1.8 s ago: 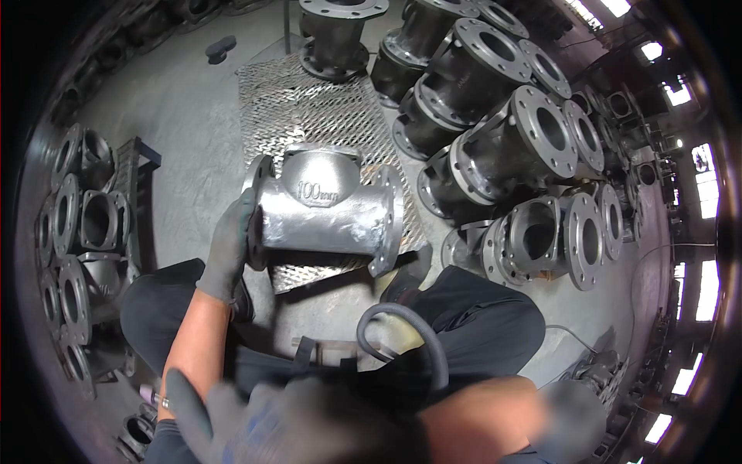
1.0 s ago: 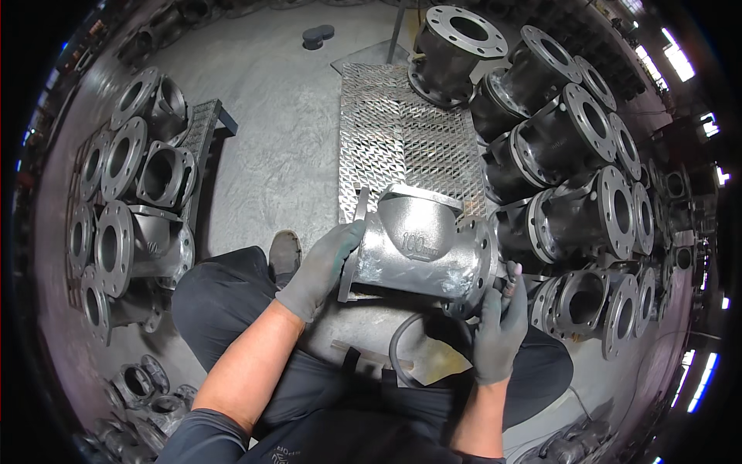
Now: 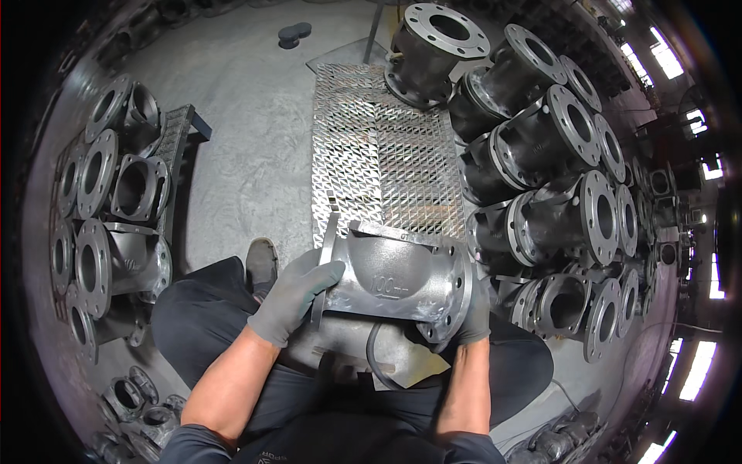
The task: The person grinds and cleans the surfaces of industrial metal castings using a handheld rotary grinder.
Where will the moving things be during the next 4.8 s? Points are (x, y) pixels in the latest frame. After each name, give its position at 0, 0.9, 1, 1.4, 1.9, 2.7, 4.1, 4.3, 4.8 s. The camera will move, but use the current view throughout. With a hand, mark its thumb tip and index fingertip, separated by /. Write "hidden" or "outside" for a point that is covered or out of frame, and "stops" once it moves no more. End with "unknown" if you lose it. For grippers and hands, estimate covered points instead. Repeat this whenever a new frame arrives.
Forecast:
flanged metal valve casting: (392, 274) (388, 279) (389, 279) (386, 268) (384, 273) (382, 281) (389, 278) (378, 271) (333, 282)
handheld rotary grinder with hose: (490, 292) (476, 301) (481, 299) (467, 302) (448, 292) (428, 252) hidden hidden (468, 262)
left hand: (338, 260)/(350, 257) (325, 330)/(336, 285) (332, 322)/(336, 283) (338, 295)/(334, 275) (339, 296)/(336, 278) (330, 327)/(331, 294) (341, 305)/(338, 270) (340, 307)/(329, 271) (335, 307)/(313, 266)
right hand: (462, 274)/(453, 266) (469, 308)/(452, 300) (478, 300)/(468, 282) (476, 314)/(464, 277) (464, 309)/(448, 271) (429, 257)/(434, 248) (455, 278)/(455, 269) (438, 266)/(437, 256) (458, 276)/(471, 251)

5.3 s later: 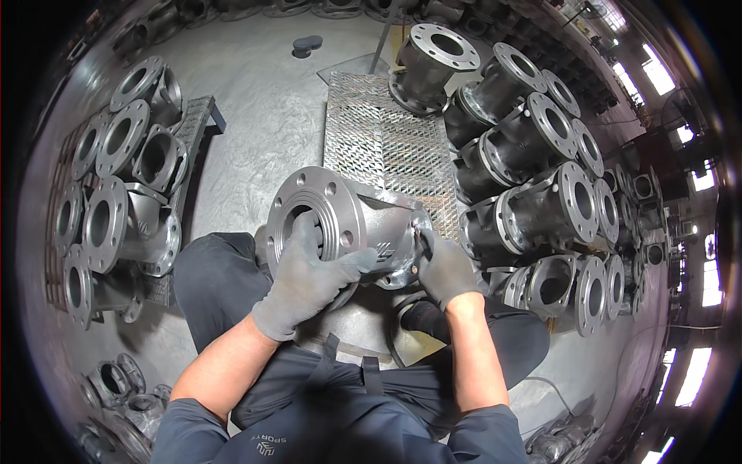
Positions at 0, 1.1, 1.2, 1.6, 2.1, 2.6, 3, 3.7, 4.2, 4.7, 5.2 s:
flanged metal valve casting: (348, 230) (356, 226) (359, 221) (360, 210) (355, 195) (357, 192) (361, 194) (362, 190) (357, 209) (367, 213) (374, 203)
handheld rotary grinder with hose: (425, 248) (417, 263) (415, 270) (403, 269) (405, 234) (401, 224) (395, 228) (396, 220) (425, 246) (415, 241) (404, 244)
left hand: (374, 254)/(341, 223) (374, 223)/(352, 219) (374, 214)/(353, 214) (367, 195)/(344, 200) (360, 177)/(335, 190) (347, 180)/(331, 193) (344, 177)/(326, 196) (366, 246)/(337, 194) (351, 212)/(329, 190) (365, 203)/(345, 185) (384, 233)/(354, 183)
right hand: (424, 254)/(421, 235) (417, 271)/(421, 250) (412, 277)/(416, 255) (400, 274)/(409, 247) (402, 240)/(408, 220) (399, 227)/(400, 209) (391, 236)/(395, 214) (394, 227)/(395, 206) (421, 260)/(422, 239) (417, 250)/(419, 228) (405, 255)/(410, 229)

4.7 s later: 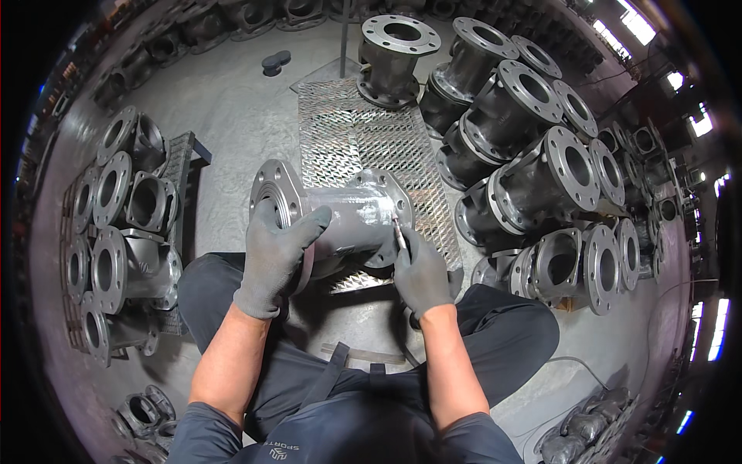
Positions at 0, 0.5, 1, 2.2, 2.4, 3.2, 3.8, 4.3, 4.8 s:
flanged metal valve casting: (332, 223) (335, 211) (339, 214) (334, 220) (333, 221) (331, 224) (334, 235) (359, 236) (145, 199)
handheld rotary grinder with hose: (401, 240) (388, 245) (402, 256) (411, 273) (401, 281) (402, 281) (424, 222) (449, 218) (226, 80)
left hand: (323, 214)/(308, 198) (347, 241)/(316, 195) (346, 270)/(316, 196) (335, 217)/(315, 195) (340, 227)/(313, 195) (336, 218)/(309, 189) (322, 211)/(288, 183) (328, 221)/(326, 216) (97, 215)/(113, 188)
right hand: (404, 249)/(404, 226) (391, 256)/(393, 229) (405, 266)/(407, 242) (415, 286)/(417, 261) (403, 289)/(401, 266) (404, 287)/(405, 263) (399, 226)/(407, 201) (417, 229)/(446, 181) (195, 127)/(209, 90)

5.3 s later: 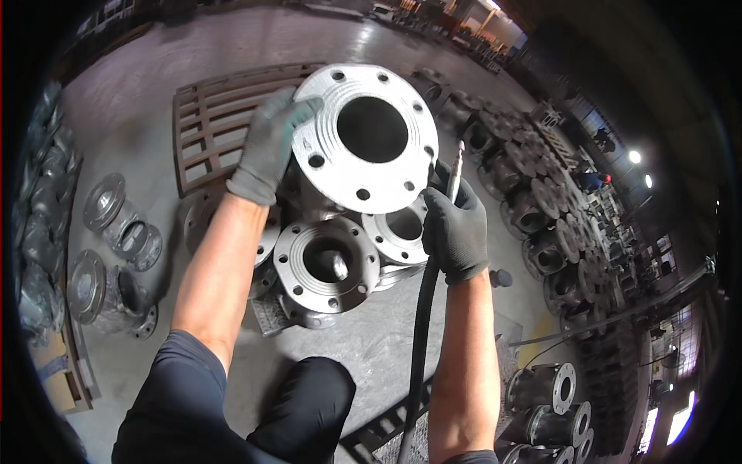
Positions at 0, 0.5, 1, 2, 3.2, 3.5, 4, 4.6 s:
flanged metal valve casting: (364, 142) (323, 129) (348, 161) stops
flanged metal valve casting: (541, 389) (541, 389) (541, 389) (525, 409) outside (456, 462) (455, 460) (447, 439)
handheld rotary grinder with hose: (453, 186) (474, 385) outside hidden outside outside outside outside
left hand: (318, 102)/(326, 97) (281, 67)/(283, 77) (318, 157)/(330, 154) (514, 410)/(526, 405) outside outside (490, 456)/(498, 437) (490, 414)/(475, 400)
right hand: (429, 199)/(429, 181) (456, 393)/(453, 381) outside outside outside outside outside outside/(450, 463)

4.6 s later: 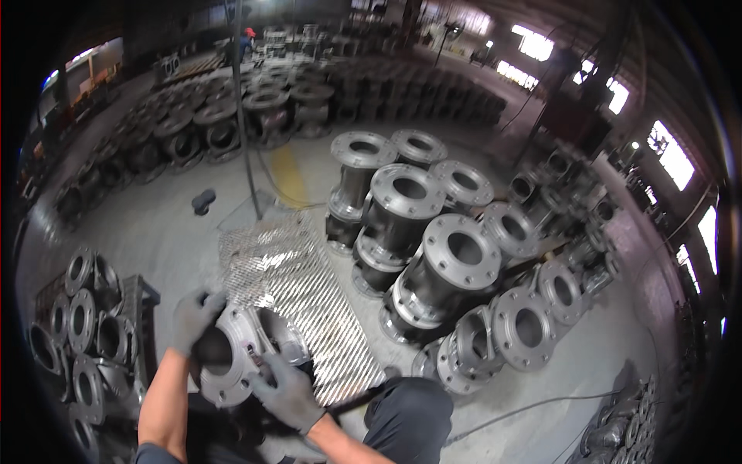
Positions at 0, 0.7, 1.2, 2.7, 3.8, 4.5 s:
flanged metal valve casting: (246, 350) (267, 370) (298, 372) (277, 363) (285, 365) (284, 365)
handheld rotary grinder with hose: (265, 372) (330, 356) (377, 371) (331, 320) (317, 320) (314, 329)
left hand: (221, 298)/(213, 305) (327, 404)/(309, 397) (234, 359)/(239, 360) (254, 341)/(266, 359) (255, 351)/(264, 363) (249, 347)/(262, 359)
right hand: (251, 375)/(261, 365) (310, 361)/(326, 370) (355, 379)/(356, 373) (342, 324)/(336, 317) (328, 315)/(324, 310) (319, 327)/(317, 321)

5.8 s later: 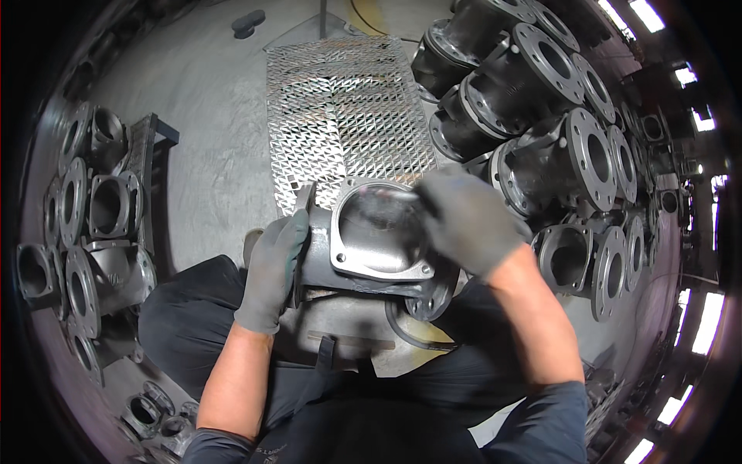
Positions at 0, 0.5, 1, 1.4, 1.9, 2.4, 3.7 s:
flanged metal valve casting: (371, 244) (376, 264) (370, 248) (363, 246) (358, 246) (363, 246) (354, 249)
handheld rotary grinder with hose: (420, 200) (467, 234) (441, 229) (430, 210) (432, 210) (430, 213) (425, 229)
left hand: (297, 216)/(311, 231) (302, 261)/(319, 246) (318, 226)/(336, 234) (318, 215)/(339, 229) (315, 212)/(338, 233) (317, 212)/(339, 229) (321, 234)/(336, 224)
right hand: (428, 206)/(429, 198) (469, 252)/(470, 230) (461, 240)/(451, 219) (443, 226)/(439, 210) (442, 225)/(440, 210) (436, 221)/(435, 211) (432, 247)/(440, 240)

